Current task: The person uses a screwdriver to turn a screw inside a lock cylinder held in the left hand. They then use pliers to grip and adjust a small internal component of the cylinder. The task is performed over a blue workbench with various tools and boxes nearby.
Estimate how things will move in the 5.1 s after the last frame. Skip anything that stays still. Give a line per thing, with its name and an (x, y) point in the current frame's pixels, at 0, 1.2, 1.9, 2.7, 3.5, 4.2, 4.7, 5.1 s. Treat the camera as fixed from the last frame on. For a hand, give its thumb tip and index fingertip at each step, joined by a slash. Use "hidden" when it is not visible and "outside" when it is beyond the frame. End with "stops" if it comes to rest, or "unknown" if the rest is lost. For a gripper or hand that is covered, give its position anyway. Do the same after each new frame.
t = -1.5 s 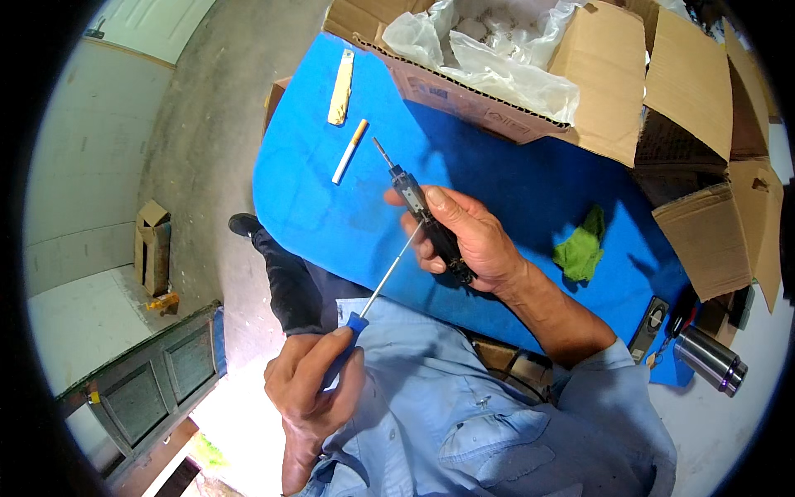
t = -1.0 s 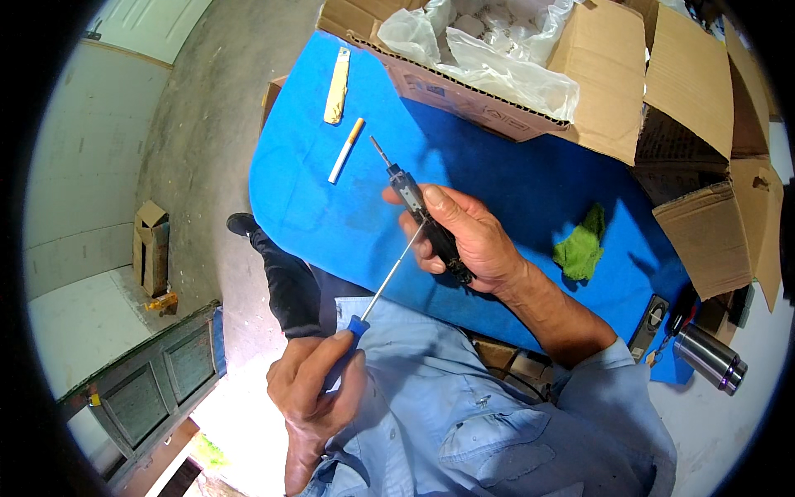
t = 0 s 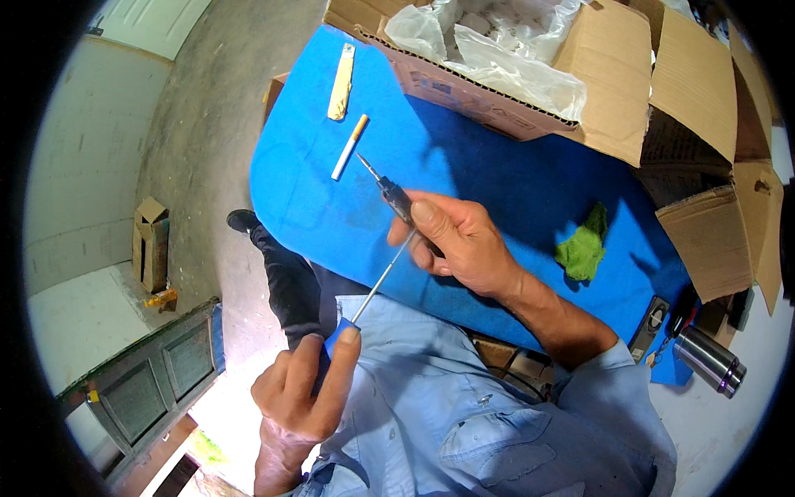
blue-handled screwdriver: (359, 313) (348, 297) (351, 301) (359, 308) (353, 294) (348, 302) stops
left hand: (329, 363)/(350, 333) (327, 322)/(317, 305) (333, 336)/(330, 320) (348, 344)/(350, 327) (334, 325)/(338, 304) (336, 333)/(321, 312) (331, 327)/(328, 315) (317, 308)/(327, 310)
right hand: (418, 207)/(388, 204) (421, 210)/(388, 207) (430, 215)/(392, 205) (430, 215)/(393, 209) (430, 221)/(395, 213) (431, 227)/(391, 217) stops

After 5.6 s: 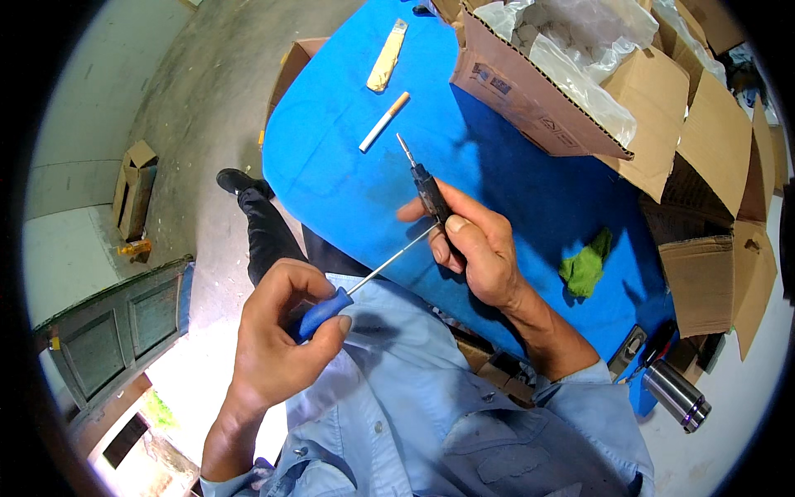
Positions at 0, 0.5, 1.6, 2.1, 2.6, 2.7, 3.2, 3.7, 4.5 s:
left hand: (341, 323)/(325, 296) (337, 312)/(342, 299) (339, 304)/(327, 284) (344, 317)/(338, 306) (339, 313)/(340, 299) (343, 312)/(340, 295) (328, 291)/(332, 292) (339, 314)/(335, 301) (333, 299)/(340, 291)

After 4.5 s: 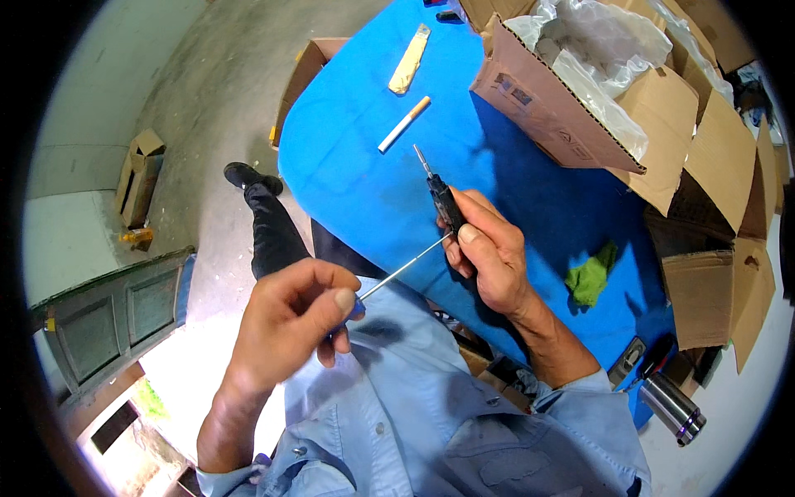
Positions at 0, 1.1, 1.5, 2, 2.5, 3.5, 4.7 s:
left hand: (345, 296)/(353, 288) (340, 321)/(352, 307) (344, 313)/(346, 304) (345, 328)/(331, 298) (339, 319)/(344, 302) (336, 315)/(337, 302) (343, 322)/(352, 309)
right hand: (463, 231)/(435, 189) (464, 226)/(436, 186) (463, 224)/(439, 184) (459, 229)/(432, 186) (462, 224)/(434, 183) (455, 224)/(431, 181) (461, 213)/(430, 187)

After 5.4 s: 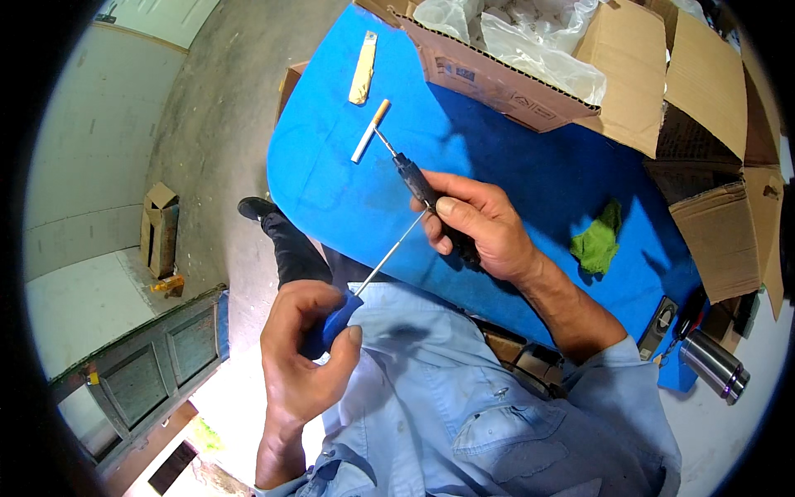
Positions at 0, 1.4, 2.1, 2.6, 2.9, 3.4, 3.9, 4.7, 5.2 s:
left hand: (347, 325)/(336, 304) (348, 326)/(351, 305) (314, 293)/(331, 290) (347, 324)/(339, 307) (348, 323)/(352, 309) (311, 289)/(335, 290) (343, 319)/(327, 298) (314, 288)/(335, 292) (348, 319)/(330, 294)

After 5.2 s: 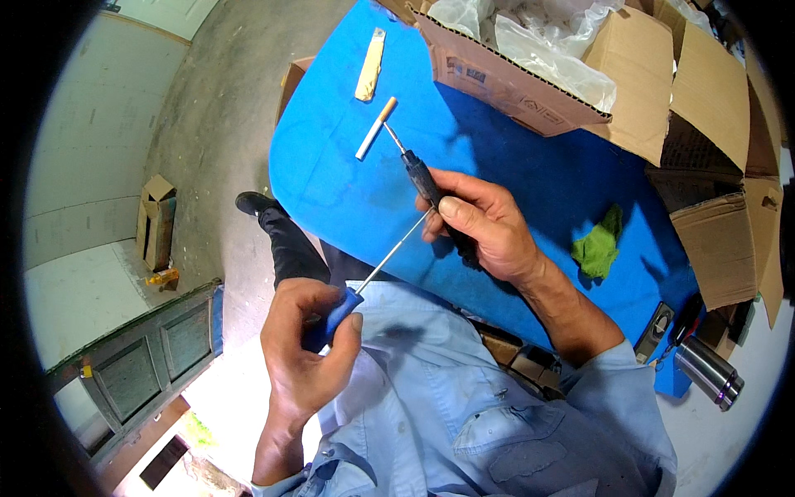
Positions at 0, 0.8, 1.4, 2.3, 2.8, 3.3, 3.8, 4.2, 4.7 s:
left hand: (349, 318)/(332, 292) (325, 286)/(341, 286) (335, 305)/(326, 283) (357, 310)/(352, 293) (355, 311)/(352, 296) (353, 313)/(350, 295) (346, 326)/(358, 304) (339, 324)/(351, 311) (338, 326)/(349, 300)
right hand: (444, 203)/(415, 176) (441, 208)/(411, 181) (457, 189)/(422, 168) (459, 180)/(421, 172) (456, 183)/(421, 172) (451, 189)/(419, 174) (444, 192)/(415, 167) (441, 195)/(415, 168) (445, 208)/(416, 171)

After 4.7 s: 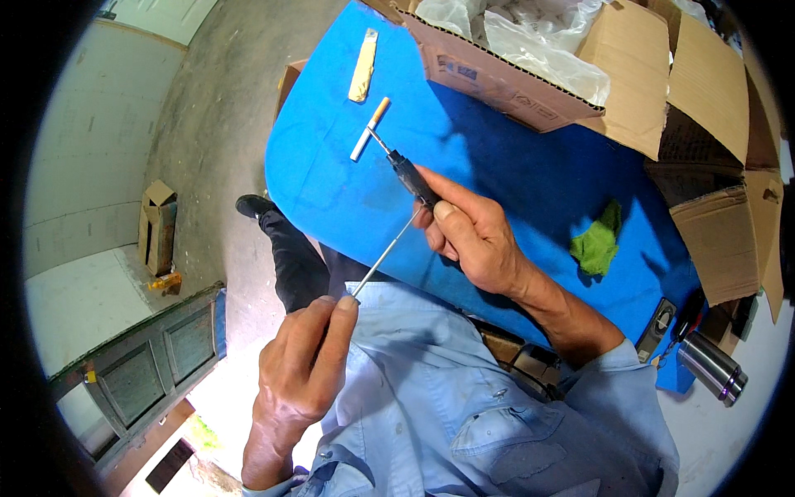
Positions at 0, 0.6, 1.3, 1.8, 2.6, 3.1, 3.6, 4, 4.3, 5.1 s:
blue-handled screwdriver: (360, 287) (353, 279) (360, 285) (358, 283) (360, 282) (358, 282) (361, 281) (345, 263) (357, 210) (356, 193)
left hand: (336, 327)/(346, 302) (323, 302)/(329, 289) (346, 315)/(344, 305) (314, 282)/(340, 287) (325, 294)/(341, 288) (345, 311)/(334, 288) (320, 289)/(341, 286) (334, 281)/(340, 274) (384, 238)/(379, 241) (382, 217)/(381, 223)

